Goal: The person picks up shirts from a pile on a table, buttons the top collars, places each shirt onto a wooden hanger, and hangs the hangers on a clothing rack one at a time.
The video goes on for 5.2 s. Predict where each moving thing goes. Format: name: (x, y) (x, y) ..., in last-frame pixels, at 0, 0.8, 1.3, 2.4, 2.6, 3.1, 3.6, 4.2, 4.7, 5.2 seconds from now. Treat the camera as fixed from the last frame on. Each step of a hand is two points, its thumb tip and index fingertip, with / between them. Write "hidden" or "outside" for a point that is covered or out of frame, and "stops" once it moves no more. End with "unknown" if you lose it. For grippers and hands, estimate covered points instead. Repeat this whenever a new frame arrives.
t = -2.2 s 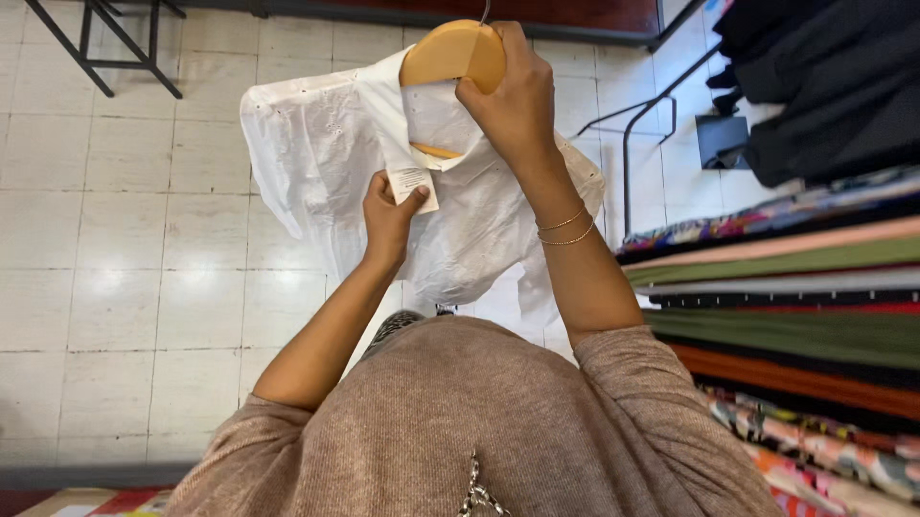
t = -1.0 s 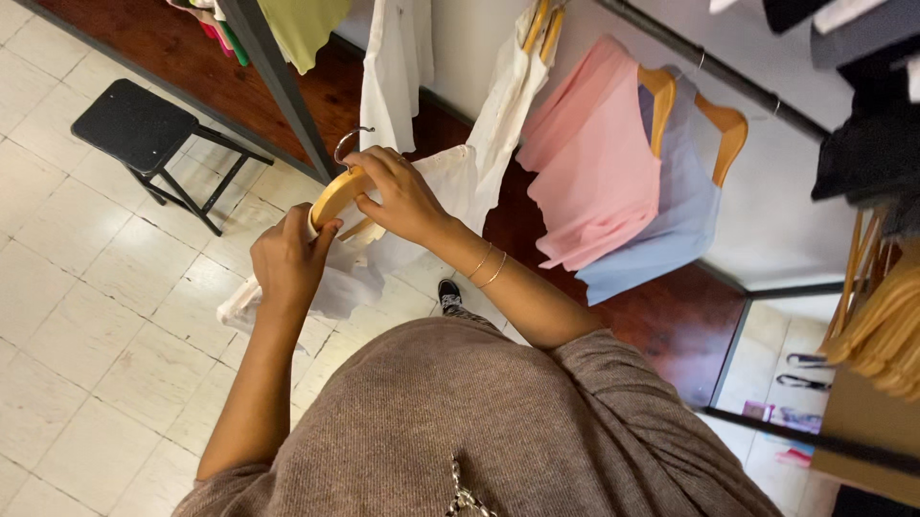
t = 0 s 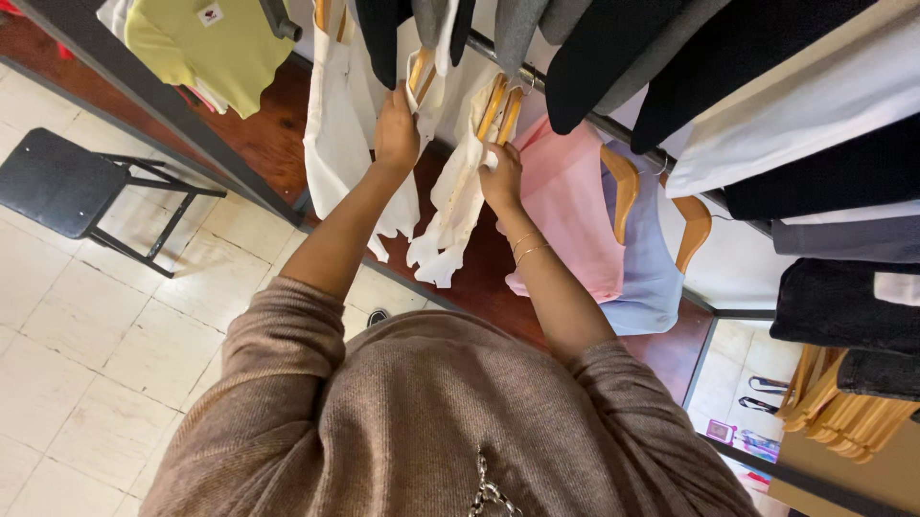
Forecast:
white collared shirt: (417, 136) (401, 162) (353, 241) hidden hidden hidden hidden hidden hidden hidden
left hand: (410, 117)/(404, 80) (391, 247)/(378, 215) outside outside outside outside unknown
right hand: (484, 166)/(484, 143) (386, 204)/(380, 181) (284, 496)/(275, 508) outside outside unknown

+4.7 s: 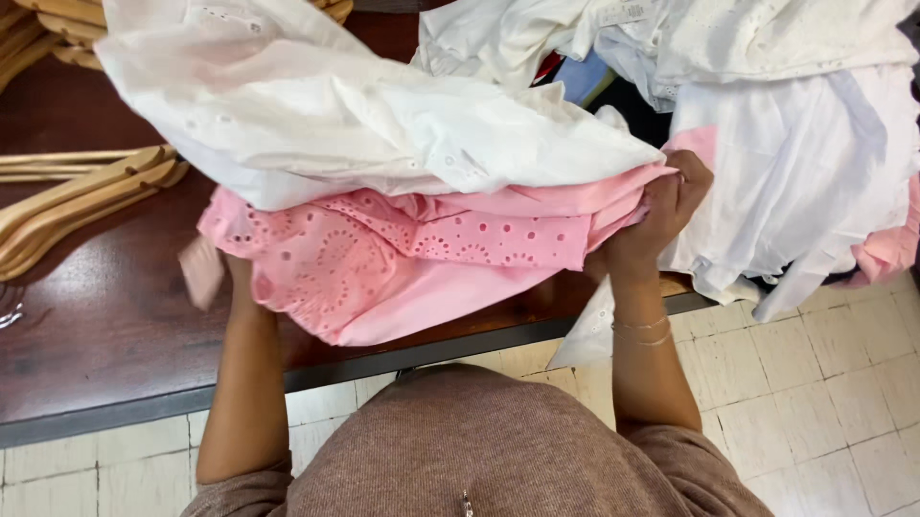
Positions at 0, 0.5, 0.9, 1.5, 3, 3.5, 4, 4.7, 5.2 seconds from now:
white eyelet button shirt: (388, 115) (455, 199) (455, 214) (456, 303) hidden outside (417, 336) (410, 287) (408, 278)
pink eyelet shirt: (417, 251) (262, 171) stops
left hand: (305, 220)/(301, 213) (305, 230)/(265, 210) (376, 204)/(387, 193) (350, 236)/(364, 224) unknown
right hand: (659, 180)/(670, 191) (489, 221)/(486, 211) (419, 163)/(424, 109) (483, 225)/(465, 217) unknown

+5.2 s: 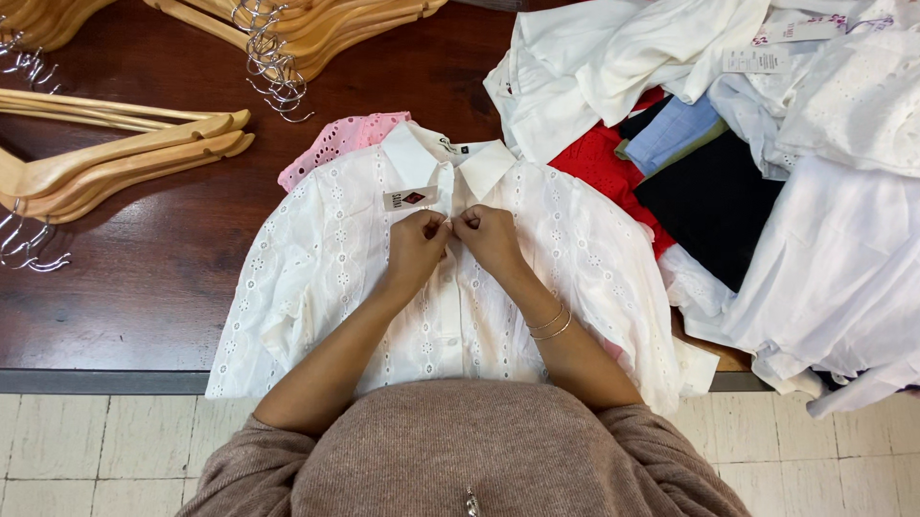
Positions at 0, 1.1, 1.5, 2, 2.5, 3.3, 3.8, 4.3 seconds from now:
white eyelet button shirt: (453, 287) (408, 330) (408, 330) (452, 280) (448, 292) (453, 283) (449, 299) (460, 321)
wooden hanger: (50, 169) (92, 162) (581, 51) (617, 136) (406, 93) (387, 75) (375, 105) (392, 156)
left hand: (450, 228)/(447, 230) (146, 148)/(160, 172) (555, 235)/(549, 232) (372, 166)/(368, 151) (418, 138)/(421, 137) (432, 91)/(466, 91) (425, 132)/(454, 138) (460, 195)/(461, 197)
right hand: (455, 221)/(457, 222) (514, 223)/(512, 227) (579, 246)/(597, 199) (664, 243)/(669, 240) (500, 162)/(498, 136) (477, 174)/(476, 131) (547, 211)/(530, 201) (610, 220)/(599, 240)

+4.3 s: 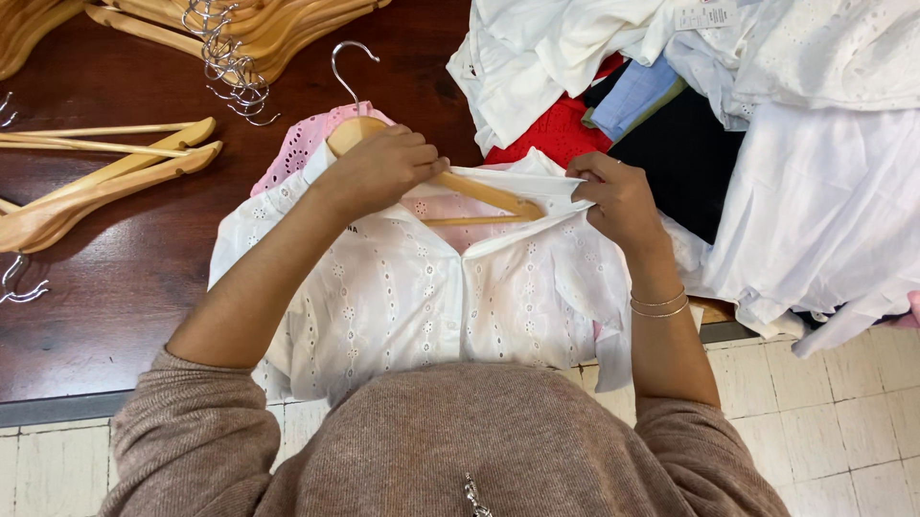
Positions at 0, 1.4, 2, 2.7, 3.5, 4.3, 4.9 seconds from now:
white eyelet button shirt: (446, 287) (429, 268) stops
wooden hanger: (362, 138) (411, 115) stops
left hand: (434, 169)/(435, 172) (428, 205)/(410, 214) (442, 218)/(411, 214) (419, 206)/(422, 203) (422, 210)/(420, 211) stops
right hand: (583, 179)/(574, 200) (438, 212)/(438, 213) (441, 212)/(432, 210) (435, 199)/(436, 204) (433, 203)/(430, 206) stops

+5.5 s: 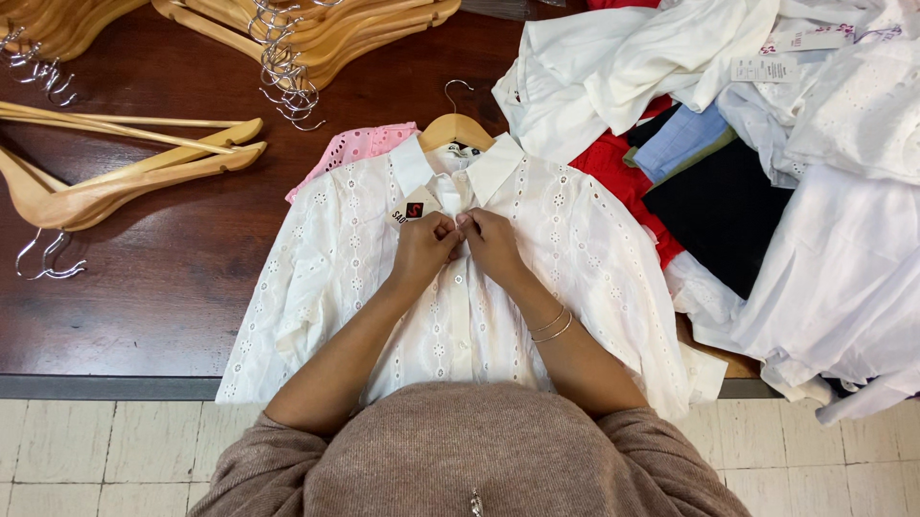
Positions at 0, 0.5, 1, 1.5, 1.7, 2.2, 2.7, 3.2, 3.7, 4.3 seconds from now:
left hand: (458, 234)/(456, 234) (453, 232)/(455, 232) (442, 218)/(444, 216) (454, 173)/(453, 169) (463, 172)/(460, 174) (462, 180)/(458, 175) (458, 178)/(458, 173) (456, 174)/(453, 178) (455, 173)/(451, 171) (447, 179)/(452, 163)
right hand: (463, 215)/(461, 227) (462, 222)/(460, 228) (471, 215)/(471, 214) (466, 156)/(463, 154) (465, 159)/(457, 148) (464, 170)/(460, 159) (457, 184)/(462, 161) (456, 183)/(469, 168) (450, 188)/(462, 166) (448, 188)/(450, 176)

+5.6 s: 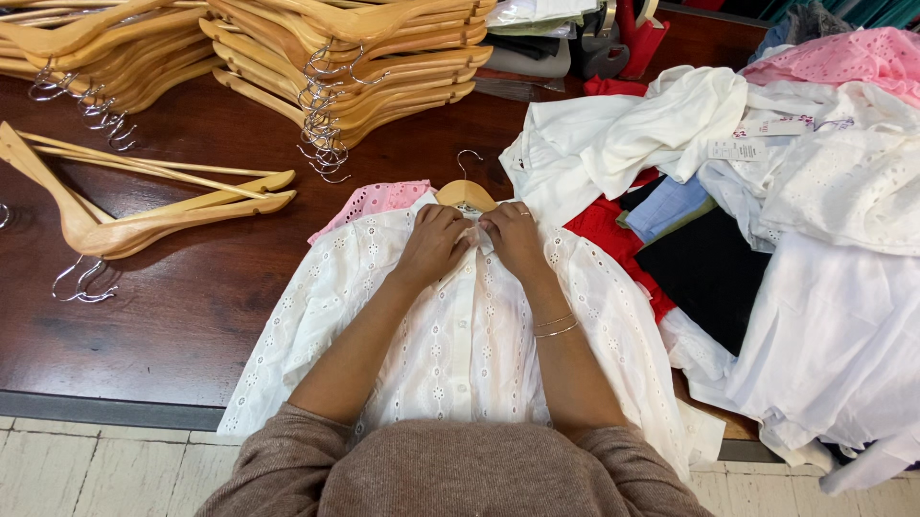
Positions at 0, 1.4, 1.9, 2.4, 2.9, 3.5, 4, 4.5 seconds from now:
white eyelet button shirt: (461, 327) (444, 322) (451, 379) (386, 516) outside outside outside outside
wooden hanger: (464, 192) (487, 164) (490, 258) (389, 514) outside outside outside outside
left hand: (471, 239)/(471, 227) (468, 359)/(453, 344) (436, 404)/(438, 389) outside outside outside outside outside
right hand: (481, 223)/(481, 222) (498, 182)/(517, 145) (504, 258)/(540, 222) (419, 467)/(448, 463) outside outside outside outside

